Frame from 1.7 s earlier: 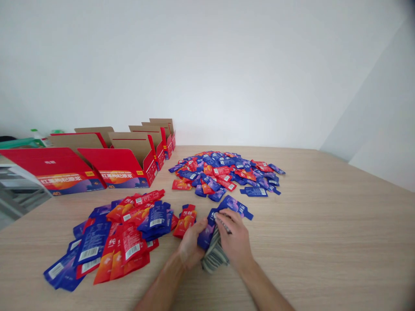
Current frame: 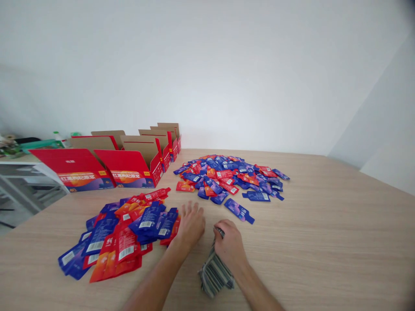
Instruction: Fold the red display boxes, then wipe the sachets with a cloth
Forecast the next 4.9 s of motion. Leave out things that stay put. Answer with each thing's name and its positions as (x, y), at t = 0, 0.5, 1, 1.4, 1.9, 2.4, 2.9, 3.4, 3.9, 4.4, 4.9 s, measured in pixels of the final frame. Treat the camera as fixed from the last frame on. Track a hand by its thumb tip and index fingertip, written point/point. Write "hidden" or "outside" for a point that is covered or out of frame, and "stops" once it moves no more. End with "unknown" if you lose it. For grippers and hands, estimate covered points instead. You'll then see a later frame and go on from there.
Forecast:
gray striped cloth: (215, 271) (233, 269) (226, 266) (208, 266) (211, 262) (207, 276) (206, 266) (218, 249) (215, 283) (214, 279) (201, 273)
blue sachet: (239, 210) (237, 209) (215, 212) (209, 219) (210, 225) (206, 218) (211, 218) (212, 232) (193, 209) (185, 215) (170, 219)
left hand: (201, 219)/(203, 210) (234, 221)/(238, 211) (211, 213)/(212, 221) (203, 212)/(210, 209) (211, 221)/(215, 214) (202, 213)/(203, 207) (206, 217)/(215, 216) (210, 222)/(221, 226) (198, 211)/(199, 203) (193, 226)/(196, 217) (177, 230)/(180, 218)
right hand: (219, 231)/(213, 230) (236, 232)/(229, 227) (230, 227)/(225, 228) (210, 232)/(205, 228) (216, 223)/(211, 220) (207, 233)/(201, 233) (209, 233)/(202, 228) (226, 217)/(221, 213) (208, 238)/(200, 240) (212, 234)/(206, 235) (202, 230)/(197, 229)

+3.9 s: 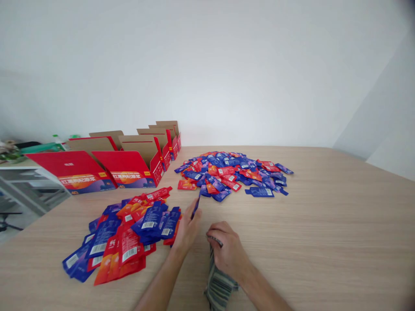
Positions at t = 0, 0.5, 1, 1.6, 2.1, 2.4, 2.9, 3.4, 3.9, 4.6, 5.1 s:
gray striped cloth: (220, 283) (219, 278) (206, 272) (168, 260) (167, 260) (195, 255) (220, 238) (224, 241) (231, 260) (229, 250) (223, 251)
blue sachet: (195, 208) (187, 214) (172, 219) (150, 222) (147, 222) (152, 232) stops
blue sachet: hidden hidden hidden hidden hidden hidden hidden (218, 196) (218, 209) (217, 211) (220, 214)
blue sachet: hidden hidden hidden hidden hidden hidden hidden (204, 199) (196, 223) (199, 216) (202, 209)
blue sachet: hidden hidden hidden hidden hidden hidden hidden (228, 203) (219, 235) (214, 242) (214, 242)
small pile of red and blue sachets: (121, 234) (121, 234) (115, 239) (100, 239) (93, 241) (101, 237) stops
left hand: (200, 210)/(201, 201) (195, 225)/(198, 216) (180, 229)/(183, 217) (161, 235)/(161, 219) (158, 232)/(160, 217) (187, 219)/(189, 207) (222, 198)/(220, 185) (224, 212)/(223, 200) (221, 211)/(213, 207) (214, 208)/(214, 205) (215, 219)/(213, 206)
right hand: (212, 237)/(204, 240) (215, 233)/(209, 234) (205, 229)/(200, 228) (162, 230)/(152, 222) (164, 226)/(159, 216) (195, 217)/(191, 212) (225, 209)/(220, 204) (229, 210)/(225, 206) (230, 225)/(230, 217) (236, 217)/(230, 212) (227, 221)/(220, 213)

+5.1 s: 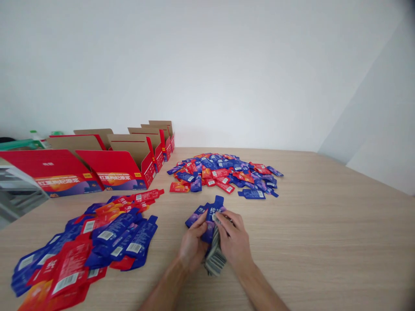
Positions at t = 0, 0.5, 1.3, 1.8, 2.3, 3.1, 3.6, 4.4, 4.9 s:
gray striped cloth: (216, 257) (218, 250) (211, 262) (220, 259) (217, 262) (217, 271) (217, 266) (216, 268) (210, 283)
blue sachet: (213, 218) (214, 226) (206, 230) (210, 237) (208, 238) (171, 225) (175, 222) stops
red and orange sachet: hidden (206, 218) (206, 218) (206, 218) (206, 218) (206, 218) (207, 226) (213, 224) (207, 217)
left hand: (208, 223)/(206, 210) (213, 229)/(213, 215) (203, 217)/(211, 215) (207, 222)/(216, 220) (208, 222)/(216, 221) (196, 218)/(196, 210) (205, 224)/(206, 216) (211, 225)/(213, 216) (204, 219)/(203, 209)
right hand: (220, 225)/(213, 216) (224, 221)/(219, 211) (214, 230)/(211, 222) (221, 224)/(215, 217) (218, 226)/(213, 219) (217, 230)/(211, 225) (219, 227)/(215, 221) (218, 227)/(213, 220) (207, 241)/(200, 236)

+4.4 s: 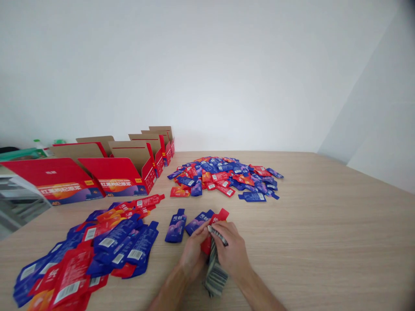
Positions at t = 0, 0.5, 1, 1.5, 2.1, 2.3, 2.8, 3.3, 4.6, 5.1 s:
gray striped cloth: (216, 272) (211, 288) (209, 272) (214, 271) (221, 258) (214, 290) (219, 289) (219, 267) (217, 270) (211, 281)
red and orange sachet: (213, 228) (206, 221) (207, 229) (209, 230) (213, 239) (201, 223) (175, 226) stops
blue sachet: (197, 223) (197, 223) (197, 223) (197, 223) (197, 223) (197, 223) (203, 220) (202, 218) (205, 223) (203, 233)
left hand: (211, 228)/(213, 220) (203, 223)/(203, 212) (207, 226)/(209, 222) (204, 224)/(210, 217) (211, 230)/(217, 220) (197, 220)/(199, 209) (204, 230)/(206, 219) (196, 218)/(196, 213) (204, 228)/(200, 209) (202, 222)/(209, 221)
right hand: (218, 231)/(213, 224) (206, 245)/(199, 240) (215, 236)/(211, 228) (216, 234)/(209, 227) (226, 224)/(224, 217) (207, 243)/(199, 239) (214, 243)/(206, 243) (220, 231)/(215, 225) (220, 231)/(216, 226) (212, 240)/(206, 232)

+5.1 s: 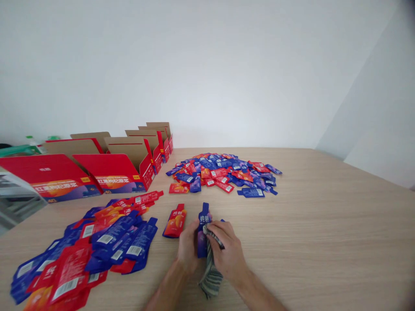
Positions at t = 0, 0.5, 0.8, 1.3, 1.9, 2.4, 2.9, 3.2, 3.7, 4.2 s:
gray striped cloth: (211, 276) (217, 271) (218, 276) (221, 261) (222, 263) (226, 263) (216, 285) (219, 263) (224, 266) (210, 278)
blue sachet: (204, 230) (208, 230) (209, 232) (212, 235) (178, 212) (194, 222) stops
blue sachet: (208, 245) (208, 245) (208, 245) (208, 245) (208, 245) (214, 239) (208, 222) (211, 233) (208, 234) (206, 224)
left hand: (202, 218)/(209, 217) (207, 219)/(210, 216) (209, 221)/(212, 219) (216, 226)/(220, 222) (186, 219)/(189, 206) (212, 236)/(211, 227) (205, 217)/(206, 211) (212, 222)/(213, 215) (209, 221)/(208, 213) (206, 220)/(212, 223)
right hand: (212, 236)/(206, 228) (215, 233)/(208, 228) (215, 234)/(208, 229) (224, 223)/(221, 217) (224, 225)/(221, 220) (228, 225)/(223, 221) (211, 240)/(203, 236) (221, 226)/(216, 221) (225, 223)/(221, 219) (212, 235)/(206, 229)

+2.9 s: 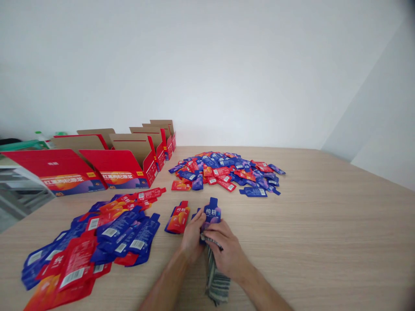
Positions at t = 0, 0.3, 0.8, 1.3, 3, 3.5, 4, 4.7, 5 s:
gray striped cloth: (217, 281) (220, 260) (225, 263) (211, 274) (173, 267) (155, 267) (197, 271) (290, 285) (294, 264)
red and orange sachet: (178, 219) (178, 219) (178, 219) (178, 219) (145, 225) (122, 228) (127, 230) stops
blue sachet: (196, 216) (196, 216) (196, 216) (196, 216) (159, 215) (143, 215) (151, 235) stops
blue sachet: (211, 218) (214, 230) (211, 230) (209, 221) (165, 215) (145, 219) (161, 234) (168, 239) (168, 239)
small pile of red and blue sachets: (89, 241) (89, 241) (89, 241) (89, 241) (89, 241) (80, 248) (88, 245) stops
left hand: (207, 215)/(208, 208) (214, 220)/(215, 213) (210, 218)/(209, 211) (208, 218)/(214, 221) (171, 234)/(173, 220) (150, 236)/(153, 223) (185, 241)/(188, 223) (253, 247)/(247, 232) (238, 234)/(236, 217)
right hand: (213, 237)/(205, 233) (223, 224)/(218, 219) (227, 220)/(223, 217) (214, 233)/(208, 226) (177, 224)/(171, 221) (155, 227)/(148, 230) (192, 229)/(185, 232) (263, 243)/(258, 240) (242, 222)/(235, 216)

